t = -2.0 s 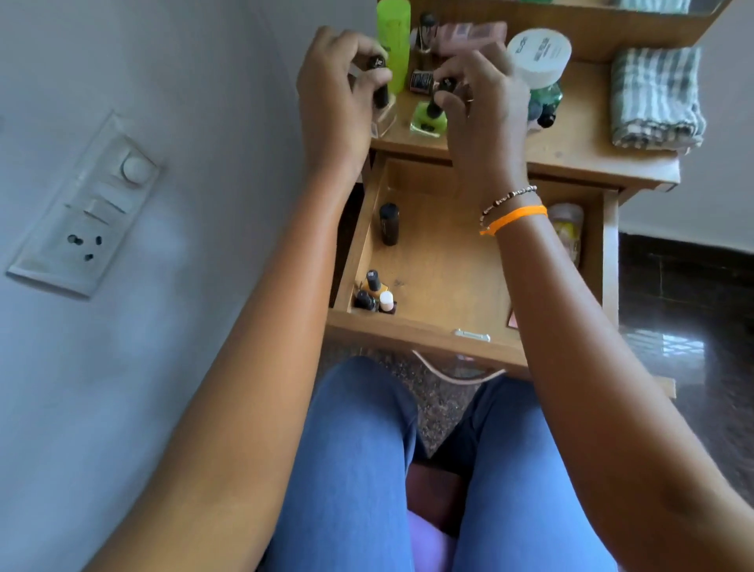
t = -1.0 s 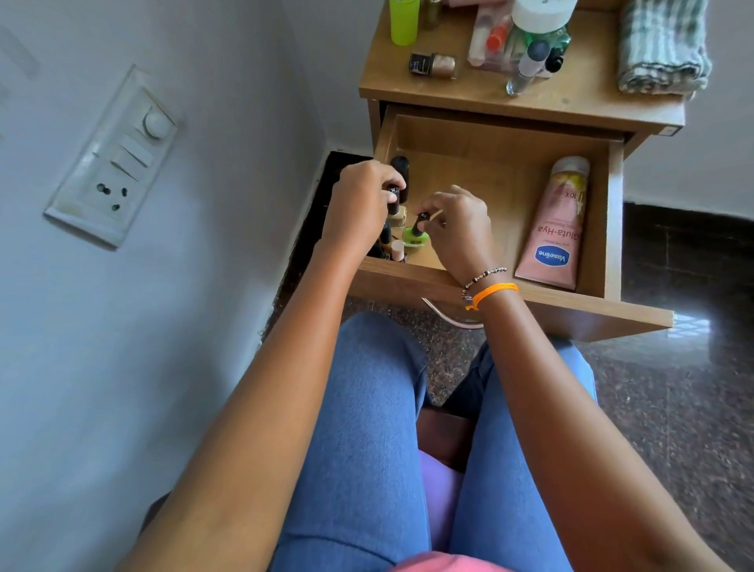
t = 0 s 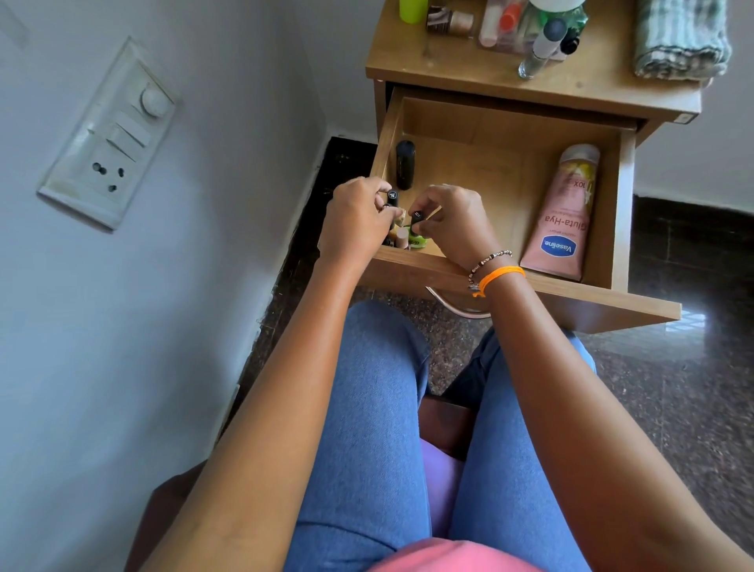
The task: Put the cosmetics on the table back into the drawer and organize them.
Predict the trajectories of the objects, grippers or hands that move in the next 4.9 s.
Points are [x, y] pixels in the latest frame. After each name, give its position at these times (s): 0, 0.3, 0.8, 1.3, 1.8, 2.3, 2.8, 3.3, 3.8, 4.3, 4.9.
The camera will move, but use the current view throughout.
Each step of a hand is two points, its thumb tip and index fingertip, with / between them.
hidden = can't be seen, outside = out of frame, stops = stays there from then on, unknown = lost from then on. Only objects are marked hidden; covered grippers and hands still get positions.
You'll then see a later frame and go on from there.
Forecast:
beige nail polish with black cap: [396, 210] [398, 212] [396, 204] [420, 211] stops
clear roll-on bottle with dark cap: [542, 48] [542, 48] [542, 48] [542, 48] [542, 48] [542, 48] [542, 48] [542, 48] [542, 48] [540, 44] [446, 86]
left hand: [397, 208]/[388, 186] [397, 208]/[387, 182] [367, 192]/[381, 189] [399, 209]/[391, 204] [401, 207]/[392, 206] [393, 200]/[389, 204] [388, 193]/[386, 200] [403, 161]/[411, 159] [516, 73]/[515, 51] [554, 56]/[539, 38] [454, 85]/[452, 80]
right hand: [418, 229]/[412, 219] [417, 234]/[411, 221] [401, 197]/[380, 186] [423, 201]/[412, 191] [434, 221]/[409, 194] [422, 244]/[417, 213] [421, 244]/[417, 211] [454, 195]/[448, 159] [585, 68]/[587, 45] [586, 60]/[584, 42] outside

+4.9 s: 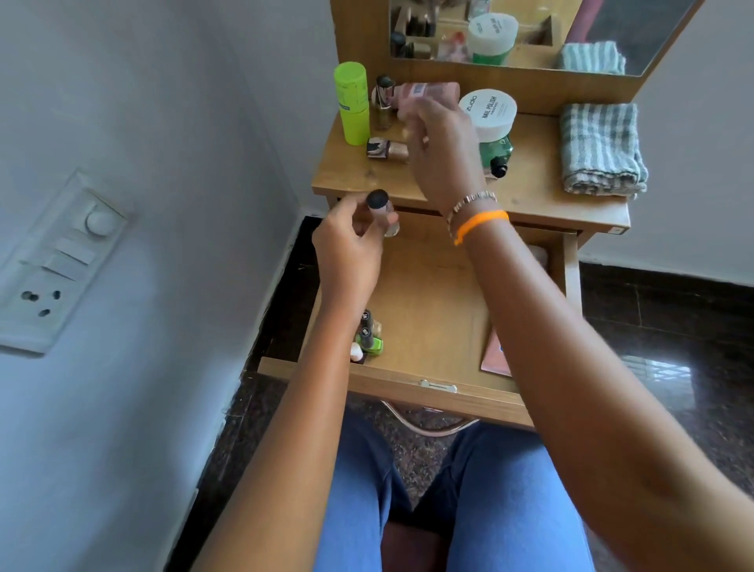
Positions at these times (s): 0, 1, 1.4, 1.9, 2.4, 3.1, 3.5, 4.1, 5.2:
clear roll-on bottle with dark cap: [383, 212] [342, 224] [333, 289] [340, 305] [339, 323] stops
glass perfume vial with black cap: [384, 103] [405, 118] [385, 281] [378, 304] [371, 308] [364, 309] stops
left hand: [390, 211]/[389, 207] [348, 218]/[339, 206] [341, 292]/[341, 282] [348, 295]/[341, 285] [316, 295]/[335, 295] [304, 316]/[329, 307] [305, 317]/[329, 305] [325, 291]/[341, 285] [376, 156]/[383, 143]
right hand: [421, 128]/[405, 113] [416, 118]/[413, 101] [396, 282]/[384, 262] [384, 306]/[374, 288] [381, 311]/[368, 299] [389, 318]/[368, 303] [384, 328]/[364, 306] [403, 293]/[385, 284] [438, 152]/[440, 155]

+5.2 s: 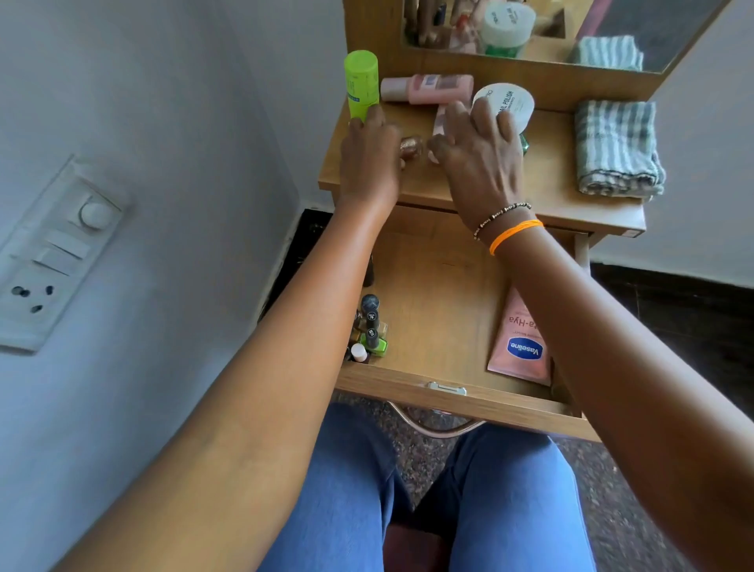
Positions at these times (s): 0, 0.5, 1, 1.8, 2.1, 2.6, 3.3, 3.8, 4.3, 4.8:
glass perfume vial with black cap: [370, 308] [370, 308] [370, 308] [370, 308] [370, 308] [360, 299] [360, 299] [356, 296] [348, 300] [351, 294]
small foundation bottle with black cap: [404, 149] [359, 209] [356, 289] [396, 310] [385, 310] [374, 312] [367, 318] stops
pink and orange lip balm: hidden [409, 235] [399, 287] [414, 293] [400, 296] [394, 299] [407, 294] [385, 290] stops
left hand: [385, 151]/[392, 137] [361, 225]/[355, 203] [359, 283]/[349, 261] [362, 285]/[379, 275] [362, 295]/[380, 279] [338, 287]/[366, 274] [311, 295]/[349, 267] [322, 300]/[336, 279] [318, 299]/[336, 275] [323, 307]/[342, 270]
right hand: [451, 147]/[453, 152] [415, 233]/[412, 218] [370, 298]/[377, 275] [399, 309]/[398, 290] [387, 316]/[388, 292] [388, 315]/[380, 293] [405, 302]/[390, 286] [360, 288]/[364, 284] [358, 286]/[360, 286] [366, 283]/[365, 281]

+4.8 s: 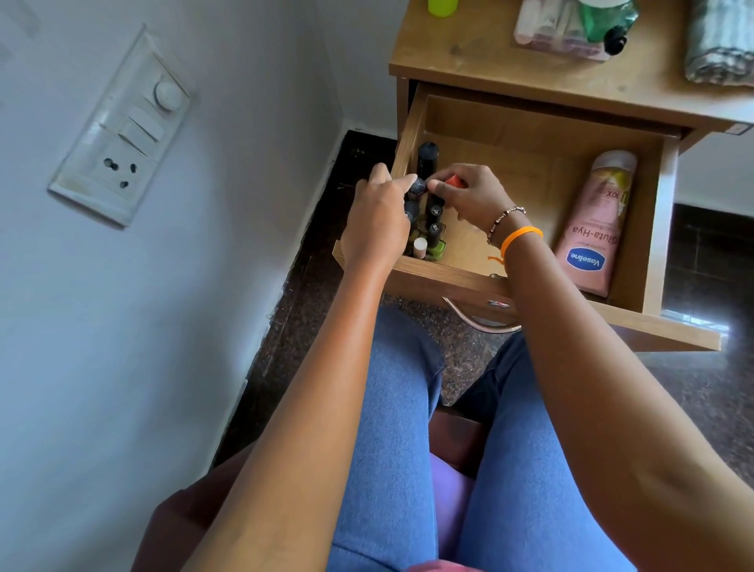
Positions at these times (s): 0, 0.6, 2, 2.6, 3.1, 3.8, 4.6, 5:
pink and orange lip balm: [454, 182] [477, 190] [440, 181] stops
left hand: [386, 202]/[408, 165] [383, 201]/[409, 172] [382, 202]/[405, 161] [383, 201]/[408, 163] [385, 190]/[405, 172] [388, 194]/[404, 188] [391, 185]/[411, 182] [389, 180]/[412, 164]
right hand: [431, 180]/[427, 181] [476, 180]/[473, 178] [446, 190]/[441, 191] [455, 197]/[441, 195] [456, 228]/[451, 226] [451, 241]/[448, 237] [461, 206]/[461, 203] [449, 202]/[449, 199]

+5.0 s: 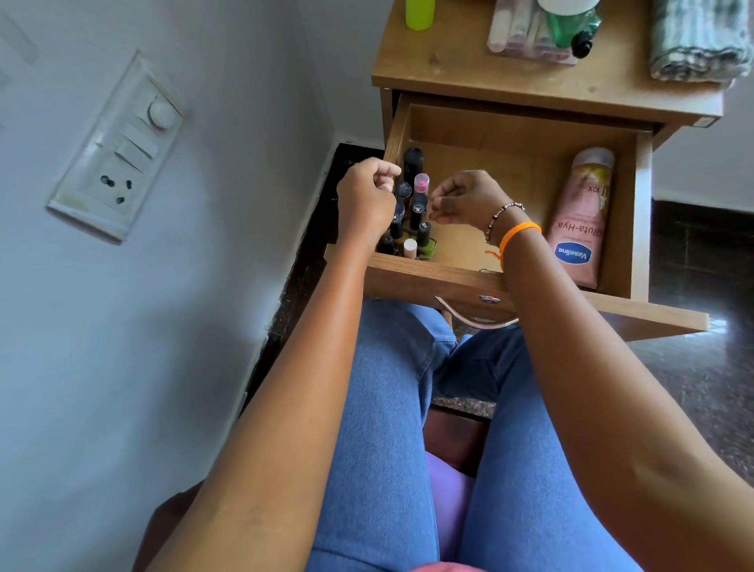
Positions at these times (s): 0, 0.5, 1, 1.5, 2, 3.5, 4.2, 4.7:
tall lime green bottle: [419, 12] [419, 12] [419, 12] [419, 12] outside [467, 138] [439, 165] [434, 168]
left hand: [376, 186]/[397, 170] [414, 158]/[409, 141] [406, 160]/[403, 142] [390, 128]/[401, 108] [378, 126]/[393, 115] [394, 144]/[413, 123] [386, 153]/[402, 136] [394, 154]/[408, 135]
right hand: [435, 205]/[435, 202] [438, 185]/[427, 171] [441, 193]/[420, 166] [445, 47]/[439, 34] [415, 7]/outside [458, 147]/[471, 134] [438, 185]/[447, 152] [457, 177]/[451, 150]

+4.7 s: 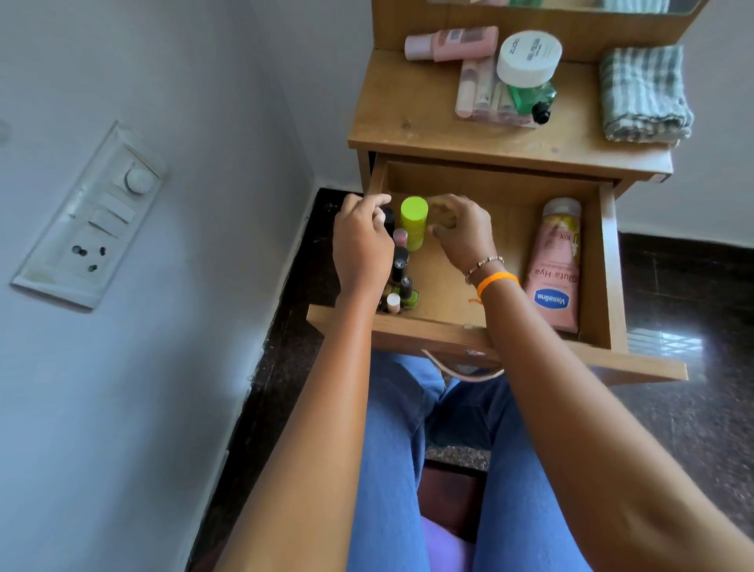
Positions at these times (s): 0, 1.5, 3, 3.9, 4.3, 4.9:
pink bottle with pale cap: [451, 44] [485, 217] [493, 206] stops
round white jar: [528, 58] [528, 58] [503, 250] [505, 238] stops
translucent green bottle with black cap: [531, 96] [531, 96] [531, 96] [532, 83] [511, 128] [398, 189]
left hand: [373, 214]/[386, 196] [452, 238]/[480, 228] [459, 251]/[471, 211] [467, 247]/[488, 226] [385, 204]/[410, 175] [363, 213]/[379, 182]
right hand: [435, 231]/[427, 206] [484, 240]/[490, 225] [496, 272]/[518, 229] [543, 128]/[542, 110] [546, 129]/[546, 109] [418, 170]/[413, 160]

